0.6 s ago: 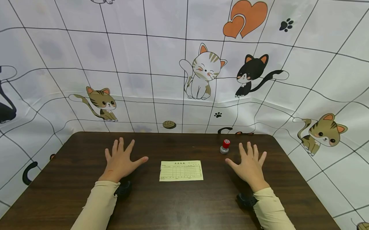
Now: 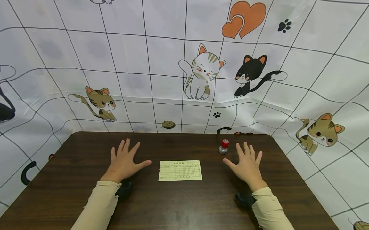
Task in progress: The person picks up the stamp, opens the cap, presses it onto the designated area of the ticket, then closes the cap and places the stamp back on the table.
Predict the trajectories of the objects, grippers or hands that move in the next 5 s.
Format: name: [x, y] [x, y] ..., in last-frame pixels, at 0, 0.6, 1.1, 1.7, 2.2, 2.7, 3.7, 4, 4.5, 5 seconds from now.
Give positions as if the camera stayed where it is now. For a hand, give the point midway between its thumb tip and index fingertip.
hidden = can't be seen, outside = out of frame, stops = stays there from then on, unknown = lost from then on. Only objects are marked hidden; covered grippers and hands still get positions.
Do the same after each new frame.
yellow paper ticket: [180, 171] [180, 171] [180, 171] [180, 171] [181, 171] [184, 168] [186, 168] stops
left hand: [143, 151] [155, 156] [165, 165] [167, 168] [168, 169] [171, 168] [174, 168] [174, 168] [174, 167] [175, 161]
right hand: [228, 151] [227, 148] [226, 143] [223, 142] [223, 142] [222, 144] stops

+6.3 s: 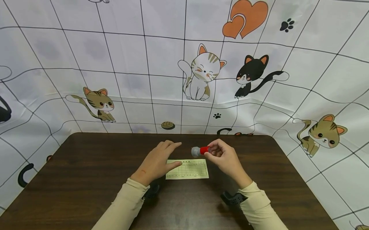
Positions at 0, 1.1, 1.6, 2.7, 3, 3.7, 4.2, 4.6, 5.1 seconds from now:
red-handled stamp: [203, 151] [193, 157] stops
gray round stamp cap: [195, 152] [184, 158] [182, 158] stops
left hand: [180, 153] [183, 157] [184, 160] [181, 157] stops
right hand: [204, 151] [195, 157] [194, 158] [191, 157] stops

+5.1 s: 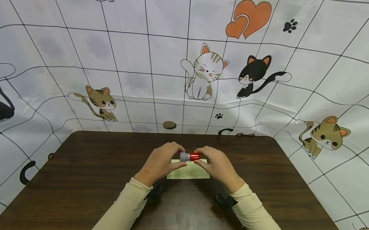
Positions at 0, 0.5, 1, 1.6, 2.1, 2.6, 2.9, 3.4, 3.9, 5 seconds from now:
red-handled stamp: [193, 157] [193, 156] [193, 155] [194, 155] [194, 154] [195, 152] [196, 152] [200, 149] [203, 145] [212, 143]
gray round stamp cap: [182, 157] [182, 156] [182, 155] [181, 155] [181, 154] [180, 151] [180, 151] [179, 151] [177, 149] [170, 143]
left hand: [183, 158] [183, 156] [182, 156] [182, 156] [182, 156] [182, 149] [182, 151] [179, 151] [176, 149] [170, 142]
right hand: [192, 158] [192, 157] [193, 157] [193, 157] [194, 156] [197, 154] [198, 153] [201, 151] [204, 147] [209, 141]

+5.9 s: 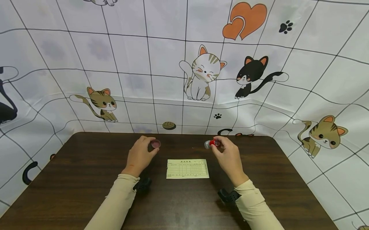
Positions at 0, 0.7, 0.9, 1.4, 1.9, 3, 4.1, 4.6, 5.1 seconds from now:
red-handled stamp: [212, 143] [212, 144] [212, 144] [212, 145] [213, 145] [214, 153] [202, 161] [200, 162] [199, 162]
gray round stamp cap: [156, 144] [152, 149] [151, 150] [152, 150] hidden [152, 152] stops
left hand: [155, 144] [151, 145] [151, 146] [152, 149] [164, 150] [174, 170] stops
right hand: [210, 142] [210, 143] [210, 144] [210, 144] [211, 144] [214, 151] [200, 158] [196, 159] [194, 159]

